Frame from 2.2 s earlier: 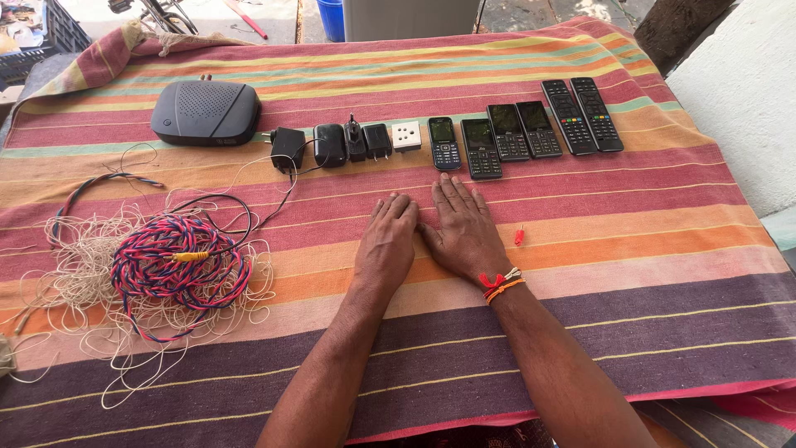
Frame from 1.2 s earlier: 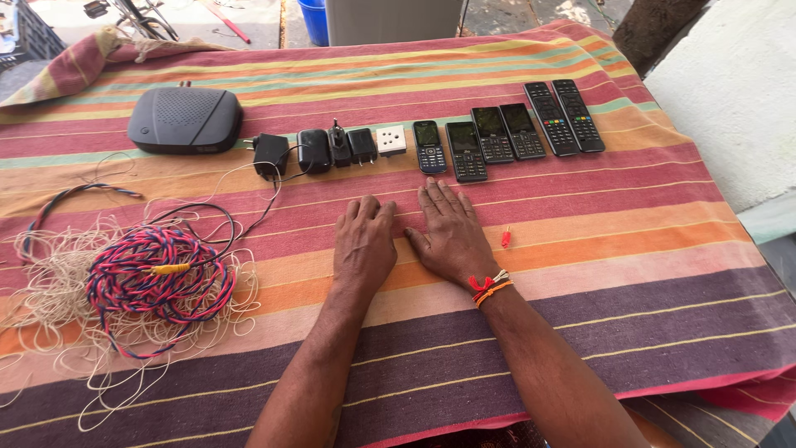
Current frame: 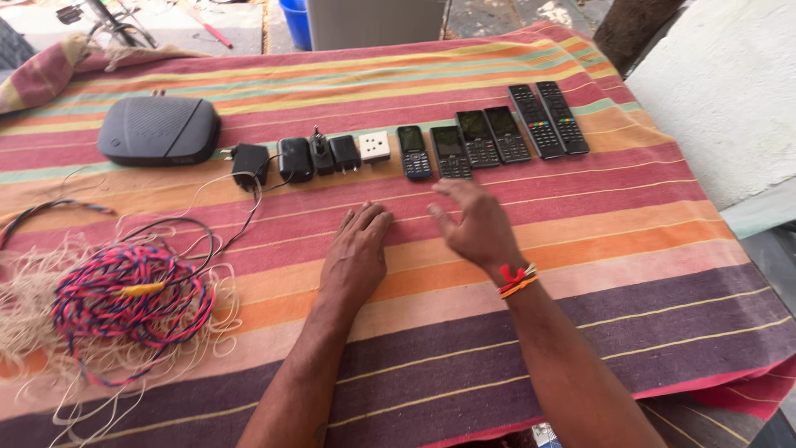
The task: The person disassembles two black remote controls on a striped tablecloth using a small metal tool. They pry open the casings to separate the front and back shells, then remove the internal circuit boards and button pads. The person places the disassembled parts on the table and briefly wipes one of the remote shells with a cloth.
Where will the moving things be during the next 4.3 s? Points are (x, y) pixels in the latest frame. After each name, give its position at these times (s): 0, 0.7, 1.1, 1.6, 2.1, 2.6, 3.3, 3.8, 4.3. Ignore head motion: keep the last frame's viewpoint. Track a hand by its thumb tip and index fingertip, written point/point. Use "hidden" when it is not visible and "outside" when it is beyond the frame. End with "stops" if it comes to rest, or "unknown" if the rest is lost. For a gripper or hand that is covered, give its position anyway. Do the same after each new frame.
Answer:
black remote control: (535, 121) (532, 109) (543, 134) (477, 143) (395, 218) stops
black remote control with green circuit board: (562, 117) (562, 117) (562, 117) (562, 117) (562, 117) (572, 103) (432, 218) (425, 206) (425, 206)
left hand: (376, 238)/(388, 214) (374, 228)/(386, 211) (375, 227)/(384, 212) (375, 231)/(383, 214) (369, 227)/(372, 221) (351, 213)/(353, 216) (348, 216)/(353, 209) stops
right hand: (433, 209)/(437, 189) (520, 161)/(529, 130) (538, 166)/(556, 152) (514, 158)/(494, 157) (440, 204)/(436, 202) (561, 143)/(566, 133) (460, 234)/(459, 223) (496, 292)/(495, 270) unknown

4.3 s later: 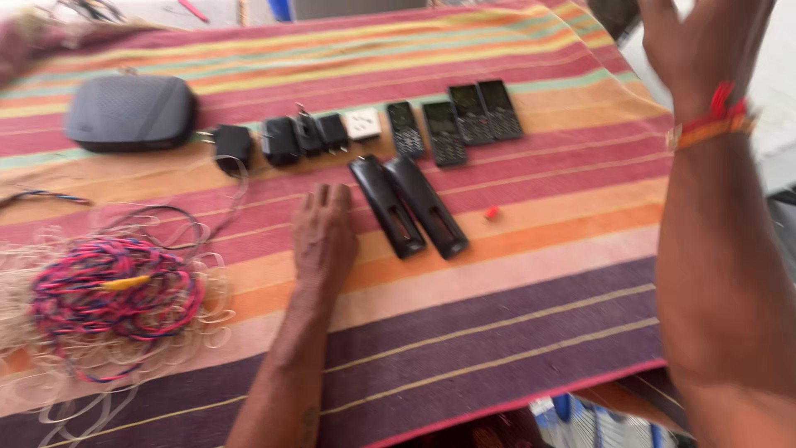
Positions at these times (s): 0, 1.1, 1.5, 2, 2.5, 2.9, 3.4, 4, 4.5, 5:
black remote control: (386, 207) (386, 207) (386, 207) (379, 207) (353, 199) (347, 212) stops
black remote control with green circuit board: (427, 207) (427, 207) (427, 207) (427, 207) (411, 217) (390, 212) (351, 216) (324, 211) (328, 212) (335, 213)
small green-handled screwdriver: hidden (405, 208) (401, 216) (469, 179) (449, 208) (426, 219) (424, 196) (407, 224) stops
left hand: (335, 211)/(342, 199) (349, 211)/(354, 204) (360, 226)/(357, 191) (418, 269)/(418, 239) (380, 228)/(373, 218) (409, 232)/(378, 179) (372, 214)/(354, 190) (346, 202)/(321, 192) (352, 201)/(324, 192) (369, 204)/(336, 192)

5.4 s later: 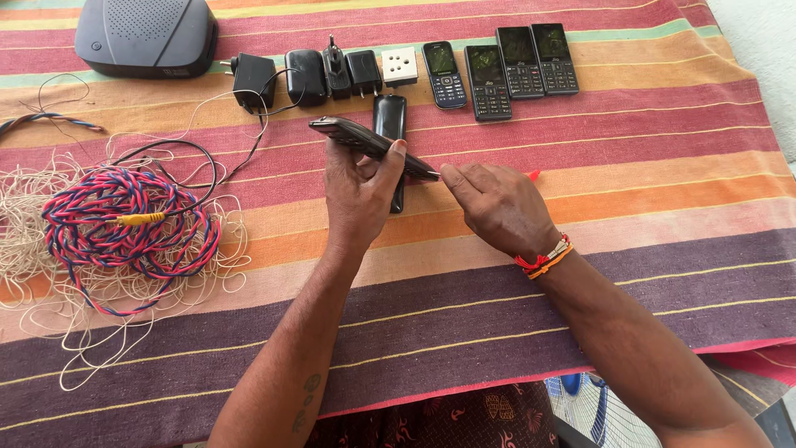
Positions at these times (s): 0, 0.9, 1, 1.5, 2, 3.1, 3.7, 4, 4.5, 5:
black remote control with green circuit board: (374, 148) (376, 145) (375, 146) (378, 142) (381, 139) (387, 150) (398, 149) (389, 154) (392, 156) (400, 165)
left hand: (397, 147)/(370, 136) (396, 146)/(372, 135) (396, 144)/(372, 132) (401, 141)/(372, 129) (408, 140)/(377, 123) (399, 146)/(385, 135) (428, 151)/(398, 129) (412, 146)/(388, 126) (403, 151)/(377, 127) (407, 159)/(382, 128)
right hand: (462, 187)/(445, 166) (452, 184)/(440, 168) (454, 183)/(442, 166) (466, 183)/(450, 169) (458, 183)/(446, 170) (446, 181)/(429, 160) (442, 180)/(443, 176) (439, 184)/(441, 176) (437, 196)/(442, 179) (452, 186)/(453, 179)

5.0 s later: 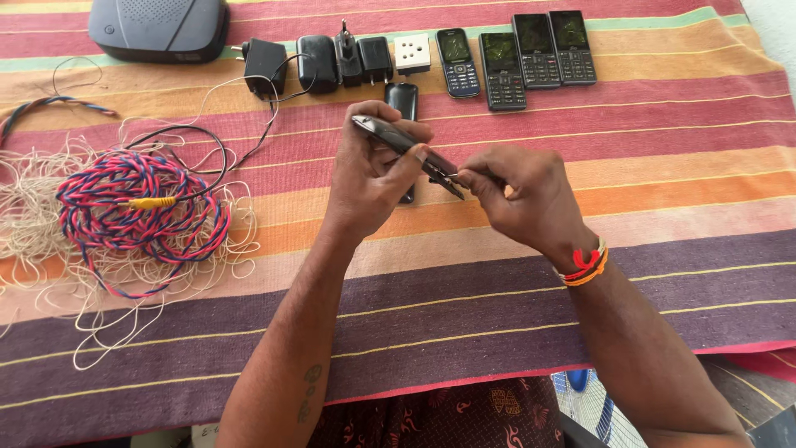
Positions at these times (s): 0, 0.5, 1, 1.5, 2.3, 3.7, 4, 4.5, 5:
black remote control with green circuit board: (409, 154) (402, 153) (405, 165) (410, 171) (418, 173) (427, 162) (428, 164) (428, 169) (423, 168)
small green-handled screwdriver: (458, 178) (491, 148) hidden hidden hidden hidden hidden hidden hidden
left hand: (415, 149)/(391, 117) (401, 129)/(381, 128) (413, 137)/(388, 135) (422, 139)/(395, 145) (432, 143)/(403, 144) (437, 166)/(405, 109) (427, 163)/(382, 98) (392, 147)/(384, 100) (386, 162)/(385, 104)
right hand: (461, 178)/(462, 171) (486, 153)/(476, 145) (435, 196)/(433, 166) (443, 197)/(431, 177) (455, 172)/(437, 176) (448, 186)/(443, 135) (448, 191)/(442, 136) (440, 198)/(436, 144) (434, 207)/(428, 149)

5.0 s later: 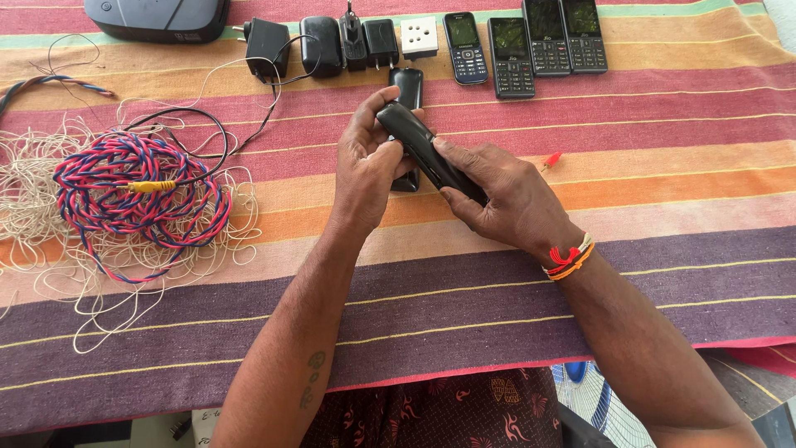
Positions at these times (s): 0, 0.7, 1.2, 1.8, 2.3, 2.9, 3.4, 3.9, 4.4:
black remote control with green circuit board: (432, 157) (433, 159) (434, 165) (430, 151) (407, 187) (419, 206) (411, 206) stops
small green-handled screwdriver: hidden (493, 153) (493, 153) (489, 157) (487, 160) (485, 166) (480, 166) (475, 163) (468, 163)
left hand: (394, 151)/(394, 90) (396, 151)/(395, 94) (402, 152)/(400, 103) (431, 143)/(413, 98) (410, 180)/(413, 123) (431, 205)/(440, 122) (427, 205)/(434, 124) stops
right hand: (443, 197)/(438, 138) (447, 198)/(443, 140) (453, 201)/(443, 144) (458, 177)/(454, 133) (486, 164)/(493, 154) (486, 173)/(485, 162) (481, 174)/(480, 164) (480, 172)/(479, 162) (475, 180)/(466, 161)

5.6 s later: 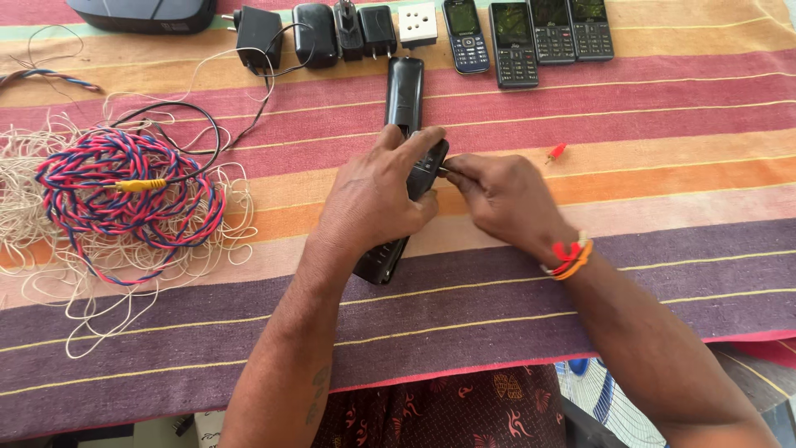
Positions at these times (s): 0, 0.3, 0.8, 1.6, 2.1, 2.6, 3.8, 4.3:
black remote control with green circuit board: (403, 209) (405, 199) (436, 169) (469, 153) (501, 126) (512, 127) (523, 122) (523, 122)
black remote front shell with button pad: hidden hidden hidden (410, 175) (343, 150) (340, 161) (361, 176) (347, 171)
small green-handled screwdriver: (448, 172) (463, 165) (486, 153) stops
left hand: (421, 200)/(434, 124) (422, 187)/(420, 108) (434, 143)/(399, 81) (401, 148)/(384, 88) (334, 118)/(308, 70) (333, 128)/(307, 82) (351, 170)/(331, 130) (335, 170)/(301, 113)
right hand: (451, 176)/(441, 166) (466, 168)/(461, 159) (444, 197)/(439, 148) (481, 163)/(467, 129) (515, 136)/(506, 108) (530, 126)/(528, 108) (403, 271)/(377, 219) (409, 236)/(390, 177)

